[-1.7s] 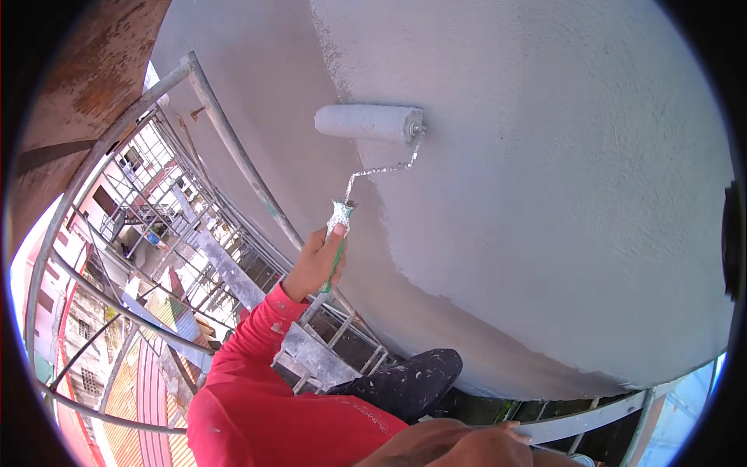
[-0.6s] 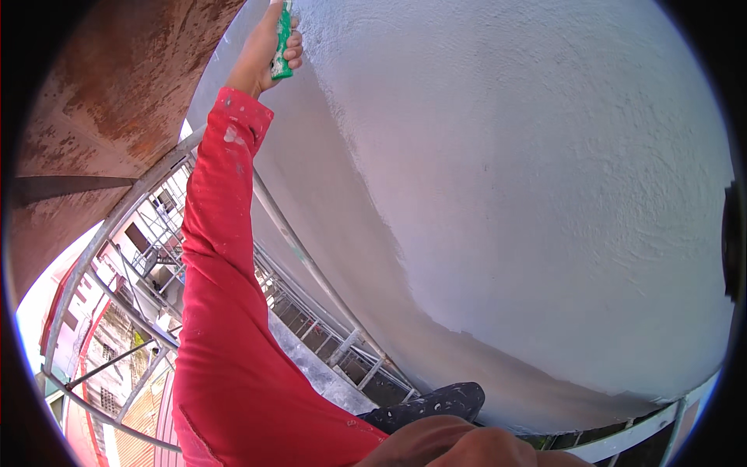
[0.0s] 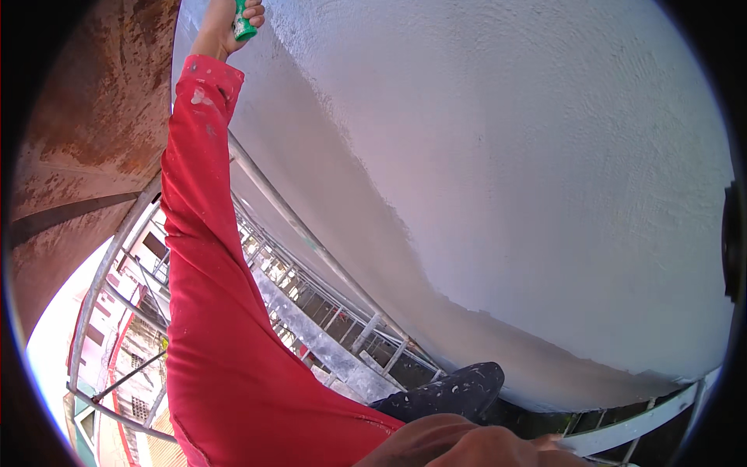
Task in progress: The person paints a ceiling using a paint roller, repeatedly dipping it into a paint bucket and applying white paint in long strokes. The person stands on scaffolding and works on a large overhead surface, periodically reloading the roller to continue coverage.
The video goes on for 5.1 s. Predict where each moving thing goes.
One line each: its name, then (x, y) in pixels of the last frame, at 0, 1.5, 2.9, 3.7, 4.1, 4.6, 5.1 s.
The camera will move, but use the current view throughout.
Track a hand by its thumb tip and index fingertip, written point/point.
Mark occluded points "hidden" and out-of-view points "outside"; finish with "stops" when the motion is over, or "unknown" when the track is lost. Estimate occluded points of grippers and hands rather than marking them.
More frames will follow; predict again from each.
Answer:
paint roller with green handle: (243, 23) (456, 308) (285, 83) (397, 201) (435, 269) (450, 304) (432, 209)
left hand: outside (433, 348)/(427, 362) (266, 18)/(286, 45) (380, 251)/(383, 272) (418, 331)/(413, 345) (430, 348)/(421, 361) (409, 296)/(409, 308)

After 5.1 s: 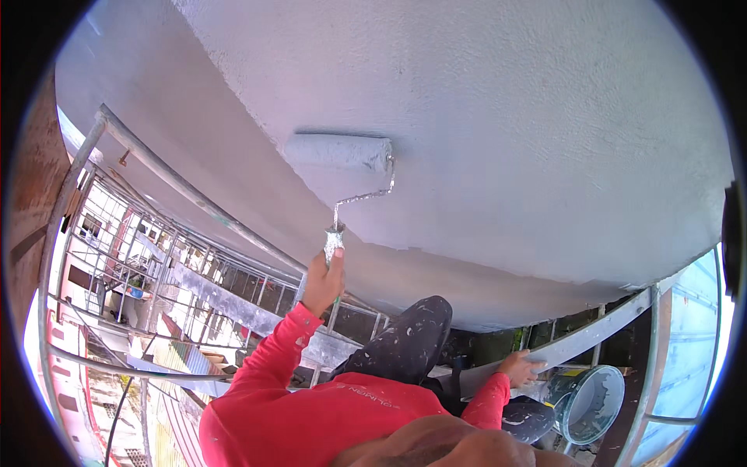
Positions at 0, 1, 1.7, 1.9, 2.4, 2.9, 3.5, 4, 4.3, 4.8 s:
paint roller with green handle: (345, 155) (345, 61) (420, 229) (427, 251) (417, 211) (347, 91) (386, 151) (398, 197) (383, 136) (365, 88)
left hand: (339, 250)/(342, 262) (342, 5)/(354, 57) (415, 297)/(410, 315) (421, 300)/(415, 319) (408, 291)/(404, 313) (359, 139)/(369, 176) (389, 255)/(391, 271) (396, 284)/(395, 298) (389, 248)/(393, 262) (364, 164)/(373, 194)

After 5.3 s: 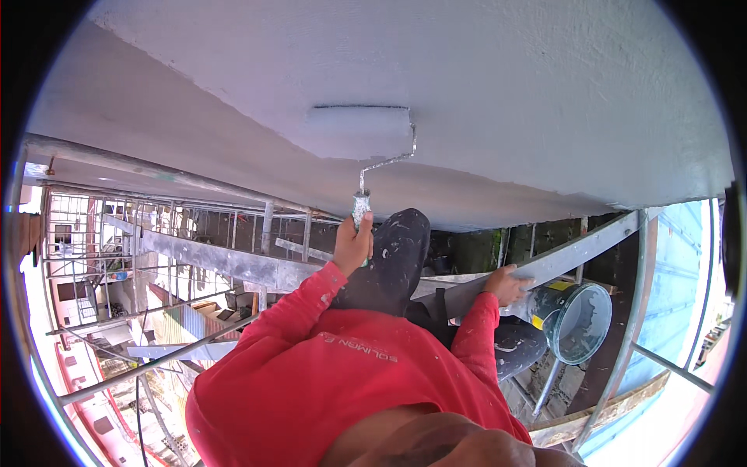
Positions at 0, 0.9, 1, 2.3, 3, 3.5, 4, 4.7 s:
paint roller with green handle: (363, 127) (481, 183) (479, 179) (432, 144) (466, 70) (428, 137) (401, 126) (596, 245)
left hand: (368, 214)/(368, 229) (446, 280)/(440, 283) (445, 276)/(440, 276) (395, 247)/(385, 226) (397, 246)/(388, 225) (396, 246)/(386, 224) (389, 247)/(385, 226) (453, 290)/(458, 260)
right hand: (516, 265)/(537, 282) (467, 286)/(470, 273) (457, 289)/(461, 269) (422, 234)/(432, 243) (455, 205)/(463, 213) (415, 243)/(425, 252) (397, 232)/(409, 241) (514, 336)/(518, 336)

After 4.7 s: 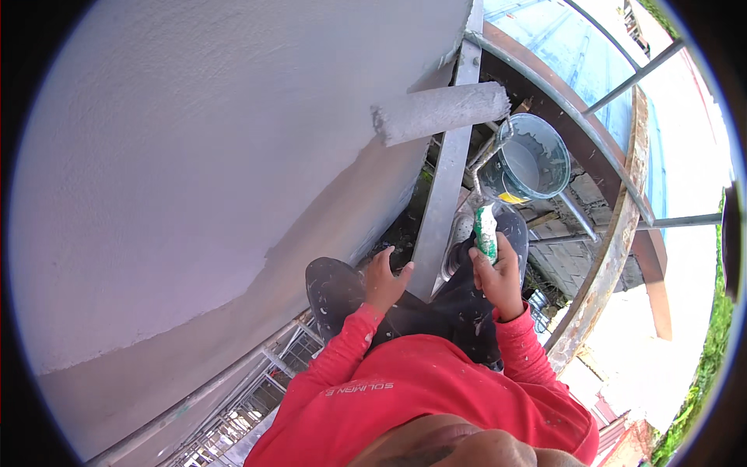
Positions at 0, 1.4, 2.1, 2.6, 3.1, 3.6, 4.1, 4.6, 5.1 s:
paint roller with green handle: (444, 114) (524, 157) stops
left hand: (411, 267)/(390, 246) (452, 243)/(434, 215) stops
right hand: (473, 252)/(478, 246) (538, 167)/(537, 174) stops

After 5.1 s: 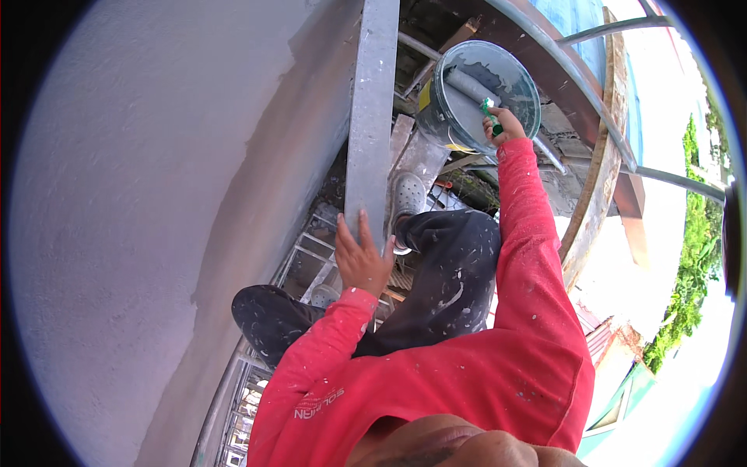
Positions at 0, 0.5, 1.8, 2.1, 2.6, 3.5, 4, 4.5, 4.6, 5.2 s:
paint roller with green handle: (474, 91) (472, 97) (542, 112) (573, 91) (85, 326) (134, 463) hidden hidden hidden hidden
left hand: (391, 239)/(361, 213) (390, 240)/(361, 213) (384, 233)/(350, 207) (386, 266)/(364, 235) (265, 412)/(245, 391) (183, 453)/(187, 445) outside unknown
right hand: (489, 109)/(489, 114) (490, 110)/(489, 117) (526, 188)/(521, 185) (523, 225)/(515, 215) (288, 402)/(249, 351) (305, 262)/(315, 255) (328, 259)/(334, 247) (328, 260)/(339, 244) (328, 255)/(341, 240) (330, 256)/(337, 245)

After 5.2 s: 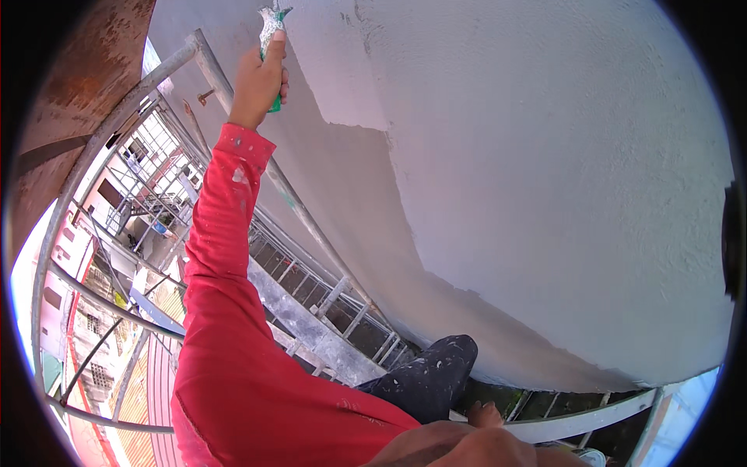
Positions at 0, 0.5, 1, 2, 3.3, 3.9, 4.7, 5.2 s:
paint roller with green handle: (273, 26) (342, 124) (381, 228) (366, 180) (279, 17) (308, 91) (399, 249) (407, 269)
left hand: (279, 35)/(281, 62) (338, 211)/(334, 215) (365, 288)/(354, 288) (345, 254)/(337, 257) (293, 26)/(290, 60) (321, 112)/(317, 134) (382, 304)/(371, 305) (387, 311)/(374, 310)
right hand: (478, 404)/(485, 409) (478, 403)/(485, 410) (502, 415)/(531, 421) (507, 421)/(536, 436) stops

